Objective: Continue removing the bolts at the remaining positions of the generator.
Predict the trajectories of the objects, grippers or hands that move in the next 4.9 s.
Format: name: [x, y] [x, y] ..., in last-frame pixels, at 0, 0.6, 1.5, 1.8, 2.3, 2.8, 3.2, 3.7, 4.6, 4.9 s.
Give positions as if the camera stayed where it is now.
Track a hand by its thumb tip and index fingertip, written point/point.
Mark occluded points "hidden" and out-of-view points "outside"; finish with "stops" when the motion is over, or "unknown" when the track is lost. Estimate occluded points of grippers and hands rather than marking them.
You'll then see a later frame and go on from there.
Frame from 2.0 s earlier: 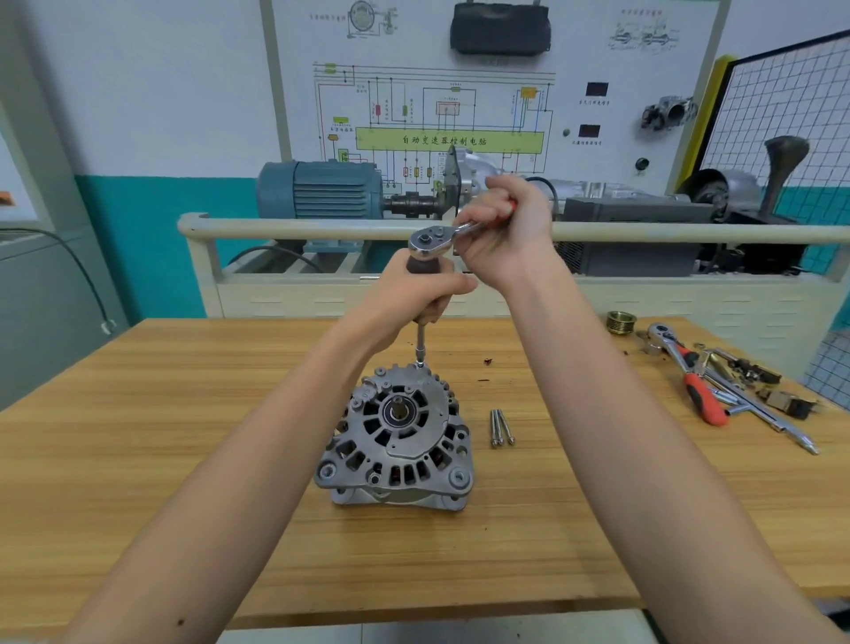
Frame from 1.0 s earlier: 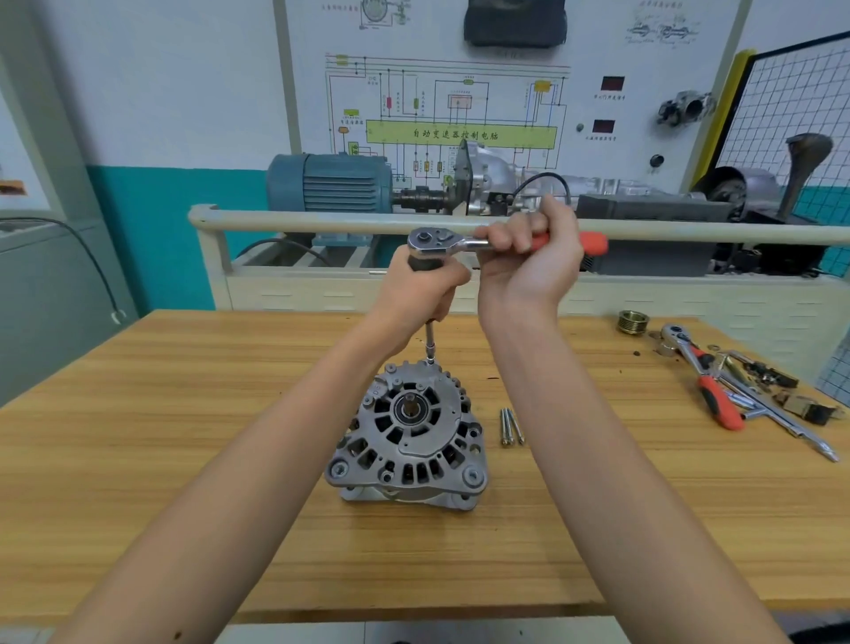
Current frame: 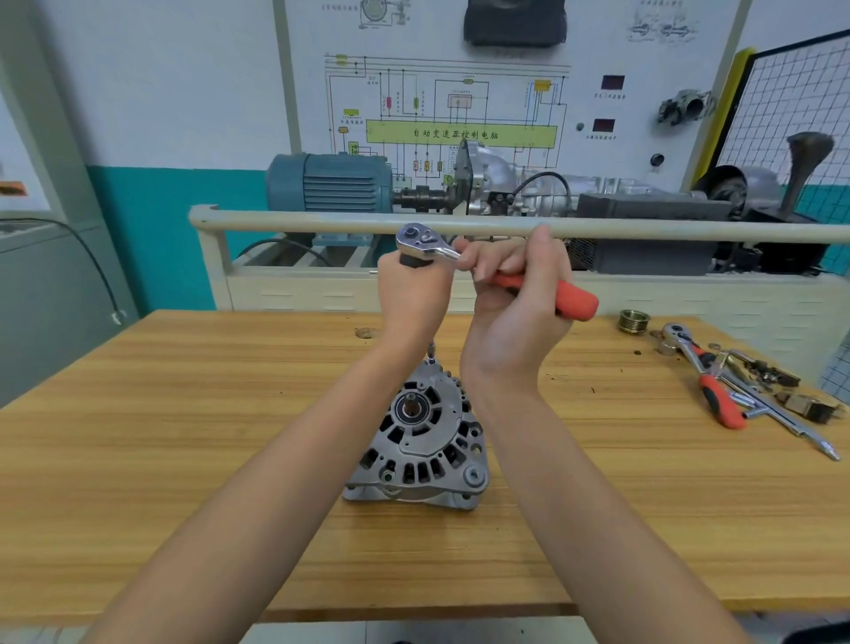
red-handled ratchet with socket extension: [433, 246] [443, 243] [443, 244] [446, 238] [448, 241] [465, 239] [449, 242] [458, 233] [452, 239] [444, 240]
left hand: [448, 250]/[441, 273] [465, 284]/[448, 298] [464, 266]/[458, 274] [469, 279]/[455, 284] [465, 261]/[456, 270] [491, 290]/[463, 301] [472, 250]/[458, 273] [480, 279]/[457, 288] [471, 272]/[454, 279] [467, 262]/[460, 272]
right hand: [523, 225]/[512, 264] [517, 190]/[527, 221] [536, 217]/[532, 252] [537, 196]/[540, 232] [542, 212]/[537, 246] [503, 174]/[541, 195] [546, 230]/[536, 267] [513, 176]/[535, 200] [533, 195]/[540, 226] [537, 207]/[533, 245]

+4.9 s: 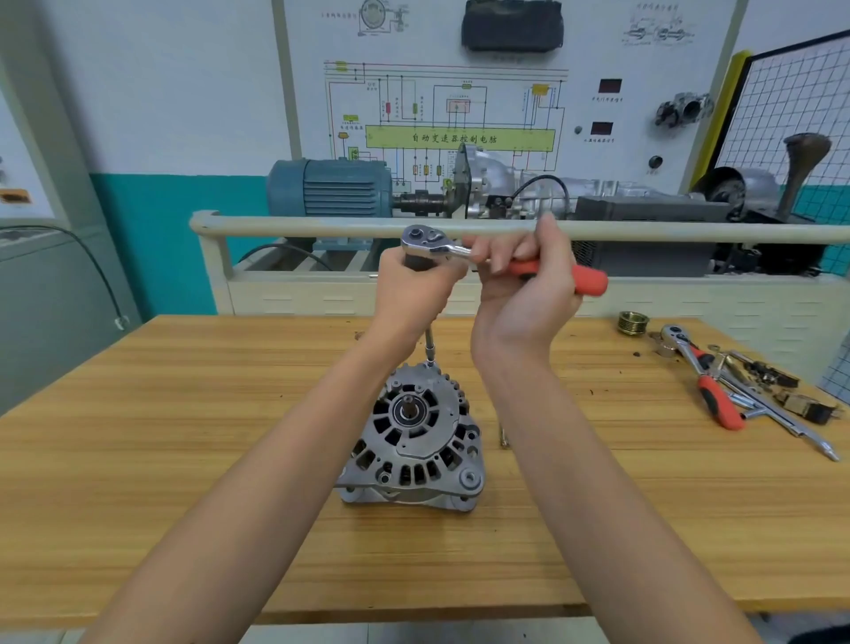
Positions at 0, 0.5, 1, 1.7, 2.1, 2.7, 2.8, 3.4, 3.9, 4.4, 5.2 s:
red-handled ratchet with socket extension: [438, 244] [438, 241] [442, 240] [443, 239] [440, 240] [452, 241] [448, 244] [443, 244] [421, 244] [435, 242] [447, 235]
left hand: [463, 266]/[455, 276] [456, 268]/[440, 276] [474, 281]/[450, 299] [467, 281]/[442, 291] [457, 270]/[443, 278] [486, 291]/[459, 301] [476, 286]/[451, 295] [480, 293]/[452, 305] [447, 261]/[454, 269] [461, 281]/[442, 290] [463, 271]/[445, 282]
right hand: [529, 211]/[525, 248] [517, 202]/[520, 233] [495, 179]/[519, 199] [520, 189]/[531, 220] [524, 203]/[526, 235] [489, 173]/[521, 192] [507, 183]/[528, 210] [484, 175]/[517, 194] [506, 211]/[502, 247] [501, 185]/[517, 211] [517, 190]/[527, 216]

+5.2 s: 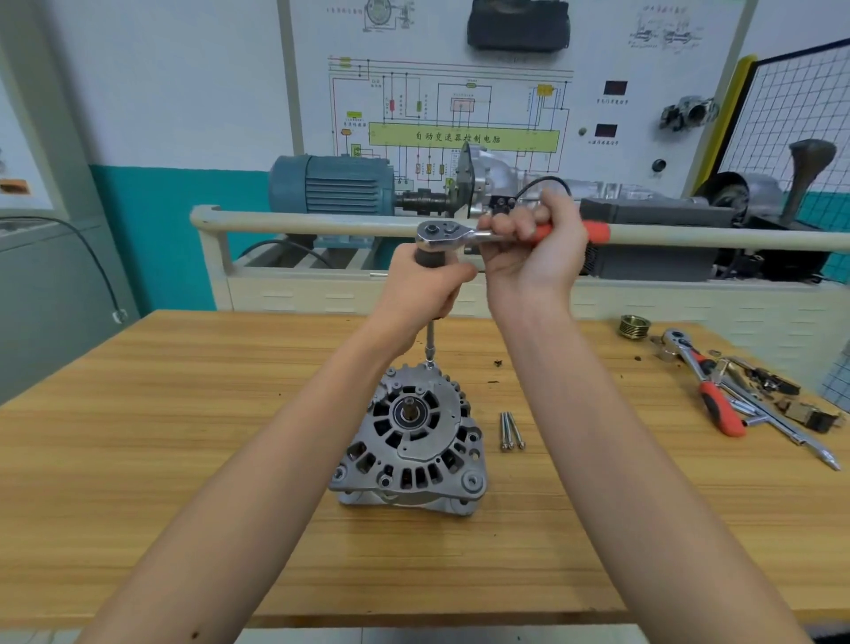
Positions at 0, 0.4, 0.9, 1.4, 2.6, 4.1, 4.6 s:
red-handled ratchet with socket extension: [453, 235] [444, 230] [432, 236] [431, 196] [328, 268] [434, 224] [440, 220]
left hand: [468, 273]/[450, 284] [465, 272]/[451, 277] [458, 241]/[440, 266] [450, 219]/[441, 232] [377, 273]/[359, 295] [474, 264]/[453, 277] [462, 268]/[440, 276]
right hand: [526, 191]/[535, 218] [530, 189]/[534, 221] [514, 217]/[507, 252] [506, 172]/[512, 189] [424, 354]/[429, 351] [479, 254]/[461, 249] [502, 139]/[524, 157]

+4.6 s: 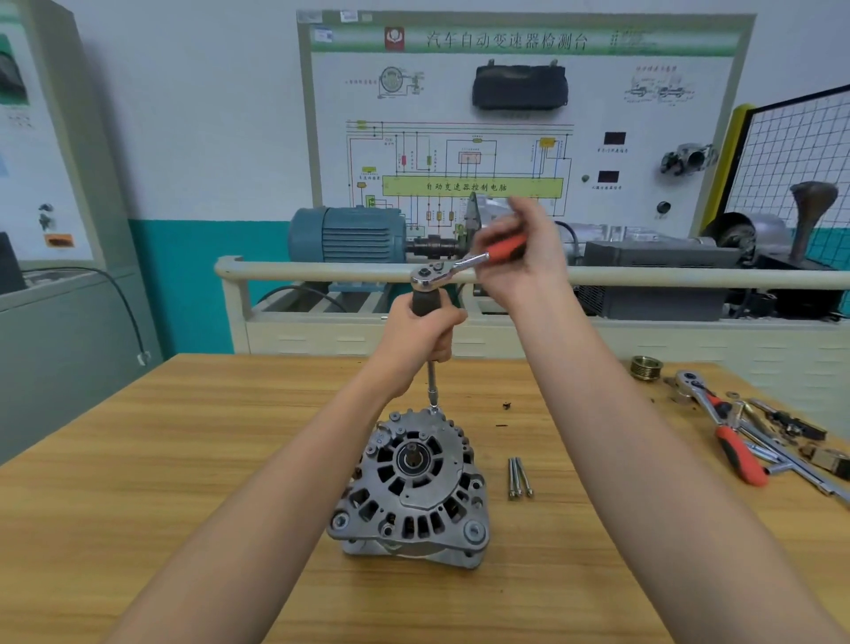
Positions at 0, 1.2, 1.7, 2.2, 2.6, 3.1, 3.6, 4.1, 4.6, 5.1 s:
red-handled ratchet with socket extension: [438, 274] [431, 287] [442, 291] [467, 299] [470, 296] [445, 285] [442, 288] [433, 285] [431, 280] [412, 247]
left hand: [461, 317]/[439, 325] [450, 308]/[435, 313] [463, 319]/[450, 327] [493, 340]/[471, 349] [481, 337]/[464, 346] [467, 321]/[451, 328] [485, 333]/[456, 342] [455, 302]/[443, 315] [477, 331]/[443, 344] [442, 291]/[420, 299]
right hand: [494, 200]/[513, 217] [515, 273]/[535, 307] [535, 275]/[552, 315] [410, 195]/[415, 225] [487, 204]/[488, 218] [533, 261]/[547, 313] [417, 194]/[435, 221] [519, 277]/[512, 317] [448, 219]/[477, 226] [477, 175]/[462, 200]

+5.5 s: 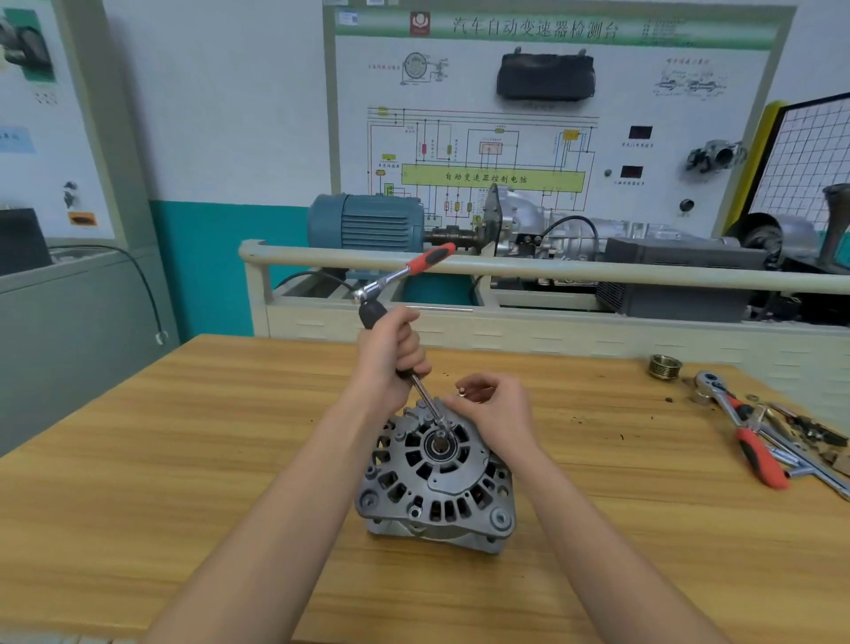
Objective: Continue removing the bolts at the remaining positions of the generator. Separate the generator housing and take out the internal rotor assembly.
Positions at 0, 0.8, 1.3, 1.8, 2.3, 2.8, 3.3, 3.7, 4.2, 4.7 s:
red-handled ratchet with socket extension: [369, 300] [385, 342] [386, 342] [398, 340] [495, 313] [610, 398] [586, 455] [592, 460] stops
long silver bolt: [461, 393] [457, 400] [480, 339] [558, 459] [545, 467] stops
left hand: [420, 317]/[391, 340] [414, 336]/[409, 357] [411, 345]/[406, 362] [426, 350]/[417, 369] [508, 340]/[513, 351] [619, 409]/[610, 414] [573, 471]/[568, 463] [610, 458]/[604, 431] [442, 404]/[422, 395] [439, 403]/[437, 388]
right hand: [439, 398]/[451, 387] [463, 384]/[448, 381] [494, 325]/[491, 311] [553, 465]/[551, 455] [560, 443]/[557, 422] [620, 440]/[626, 445] [628, 475]/[627, 468] [627, 473]/[621, 458] [440, 400]/[431, 385] [460, 410]/[459, 397]

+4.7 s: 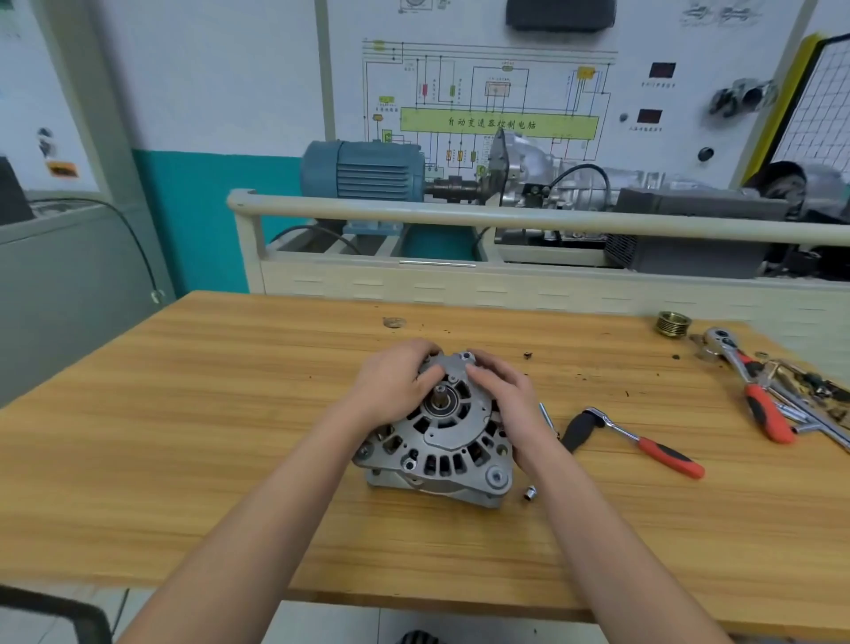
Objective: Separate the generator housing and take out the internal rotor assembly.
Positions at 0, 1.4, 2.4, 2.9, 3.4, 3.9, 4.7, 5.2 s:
silver generator: [438, 429] [412, 404] [415, 405] [395, 389] [415, 402] [420, 417] stops
left hand: [441, 358]/[439, 343] [397, 323]/[410, 336] [403, 338]/[427, 340] [366, 331]/[394, 332] [374, 356]/[396, 350] [389, 333]/[402, 336] [404, 386]/[427, 349] [407, 375]/[434, 345]
right hand: [463, 365]/[462, 351] [463, 376]/[446, 378] [450, 437]/[471, 371] [429, 407]/[442, 338] [446, 396]/[430, 328] [438, 384]/[419, 350] [440, 389]/[456, 383] [465, 355]/[448, 370]

